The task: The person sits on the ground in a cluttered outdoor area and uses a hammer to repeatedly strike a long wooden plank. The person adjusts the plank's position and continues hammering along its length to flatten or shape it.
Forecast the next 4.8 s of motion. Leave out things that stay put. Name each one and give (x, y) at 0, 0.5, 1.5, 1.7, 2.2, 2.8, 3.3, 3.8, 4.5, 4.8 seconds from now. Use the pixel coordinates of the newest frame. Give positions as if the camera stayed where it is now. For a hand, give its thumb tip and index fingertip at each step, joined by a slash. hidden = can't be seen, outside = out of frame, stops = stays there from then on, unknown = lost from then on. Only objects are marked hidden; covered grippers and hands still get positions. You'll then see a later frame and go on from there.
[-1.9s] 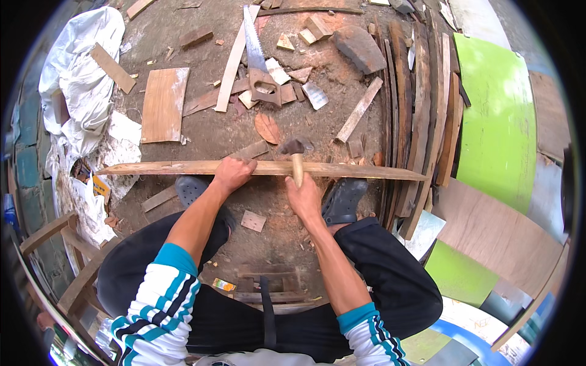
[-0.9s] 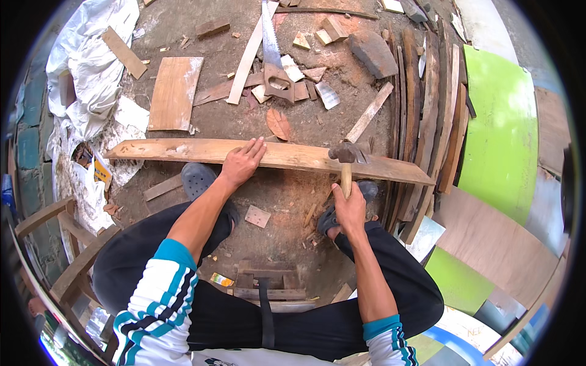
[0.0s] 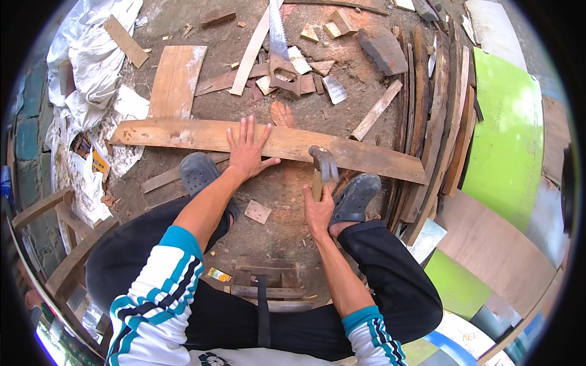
long wooden plank: (275, 143) (270, 143) (273, 139) (274, 139) (263, 134) (265, 137) (254, 116) (321, 140) (394, 1) outside
claw hammer with wooden handle: (320, 178) (326, 187) (315, 156) (353, 163) (382, 223) (368, 219) (353, 242) (350, 253) (365, 240) (393, 181)
left hand: (279, 161)/(269, 124) (267, 175)/(269, 126) (264, 174)/(276, 126) (265, 174)/(274, 125) (245, 129)/(229, 105) (205, 120)/(189, 122) (199, 95)/(167, 101) (287, 119)/(251, 121) outside/(269, 31) outside/(281, 17)
right hand: (307, 185)/(313, 188) (305, 182)/(308, 185) (303, 167)/(306, 177) (343, 179)/(348, 189) (381, 239)/(396, 242) (376, 237)/(391, 237) (367, 256)/(379, 253) (370, 260)/(370, 256) (375, 255)/(387, 250) (380, 208)/(390, 202)

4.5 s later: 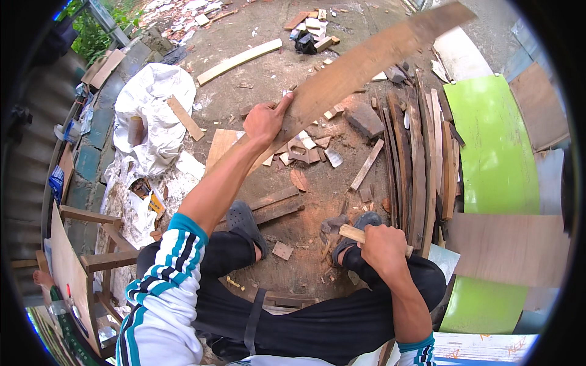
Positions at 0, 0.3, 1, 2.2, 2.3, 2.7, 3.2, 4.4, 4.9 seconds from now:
long wooden plank: (330, 87) (293, 79) (214, 154) (271, 197) (266, 196) (271, 195) (264, 194) (259, 201) (257, 204)
claw hammer with wooden handle: (351, 232) (354, 184) (315, 211) (373, 193) (371, 196) (362, 222) (371, 243) (313, 204) (324, 188)
left hand: (293, 97)/(278, 118) (285, 88)/(283, 111) (233, 174)/(249, 180) (307, 200)/(310, 207) (299, 206)/(293, 203) (282, 215)/(278, 189) (280, 211)/(276, 179) (296, 218)/(281, 191) (293, 220)/(279, 192)
right hand: (361, 243)/(371, 240) (349, 201)/(360, 201) (311, 220)/(321, 218) (374, 205)/(384, 198) (372, 210)/(384, 204) (362, 237)/(377, 233) (365, 259)/(382, 257) (308, 211)/(317, 210) (312, 196)/(319, 199)

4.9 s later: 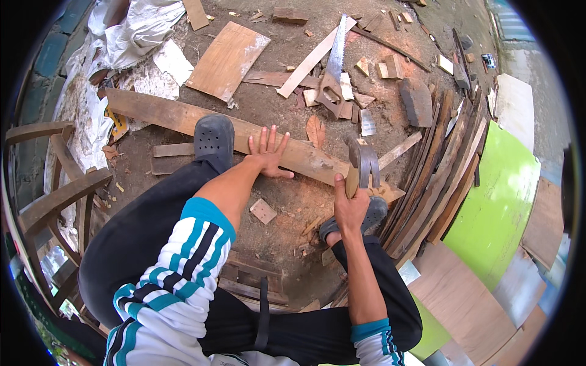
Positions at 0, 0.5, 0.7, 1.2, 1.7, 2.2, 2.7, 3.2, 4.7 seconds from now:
long wooden plank: (252, 139) (255, 140) (261, 140) (262, 141) (266, 145) (275, 147) (284, 142) (315, 132) (261, 134)
claw hammer with wooden handle: (357, 174) (353, 190) (332, 189) (327, 183) (336, 186) (353, 202) (354, 254) (363, 233) (337, 175)
left hand: (291, 179)/(285, 133) (292, 179)/(285, 134) (296, 180)/(291, 135) (292, 181)/(287, 135) (287, 181)/(283, 134) (286, 180)/(282, 131) (280, 156)/(287, 127) (315, 122)/(286, 111) (290, 161)/(282, 125)
right hand: (338, 177)/(343, 181) (339, 190)/(341, 194) (327, 196)/(331, 199) (318, 193)/(320, 194) (323, 189)/(324, 193) (353, 224)/(357, 224) (355, 274)/(366, 271) (356, 254)/(368, 251) (326, 175)/(329, 173)

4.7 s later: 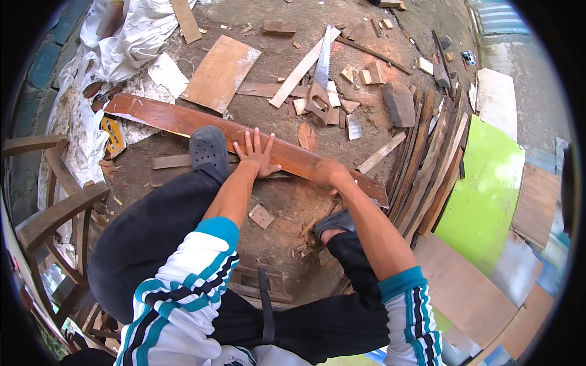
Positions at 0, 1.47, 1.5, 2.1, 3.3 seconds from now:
long wooden plank: (252, 144) (254, 146) (254, 147) hidden (236, 129)
claw hammer with wooden handle: (326, 176) (334, 182) (334, 182) (337, 180) (306, 165)
right hand: (317, 177)/(318, 175) (329, 182)/(337, 188) (328, 183)/(337, 188) (339, 185)/(342, 190) (316, 158)/(311, 168)

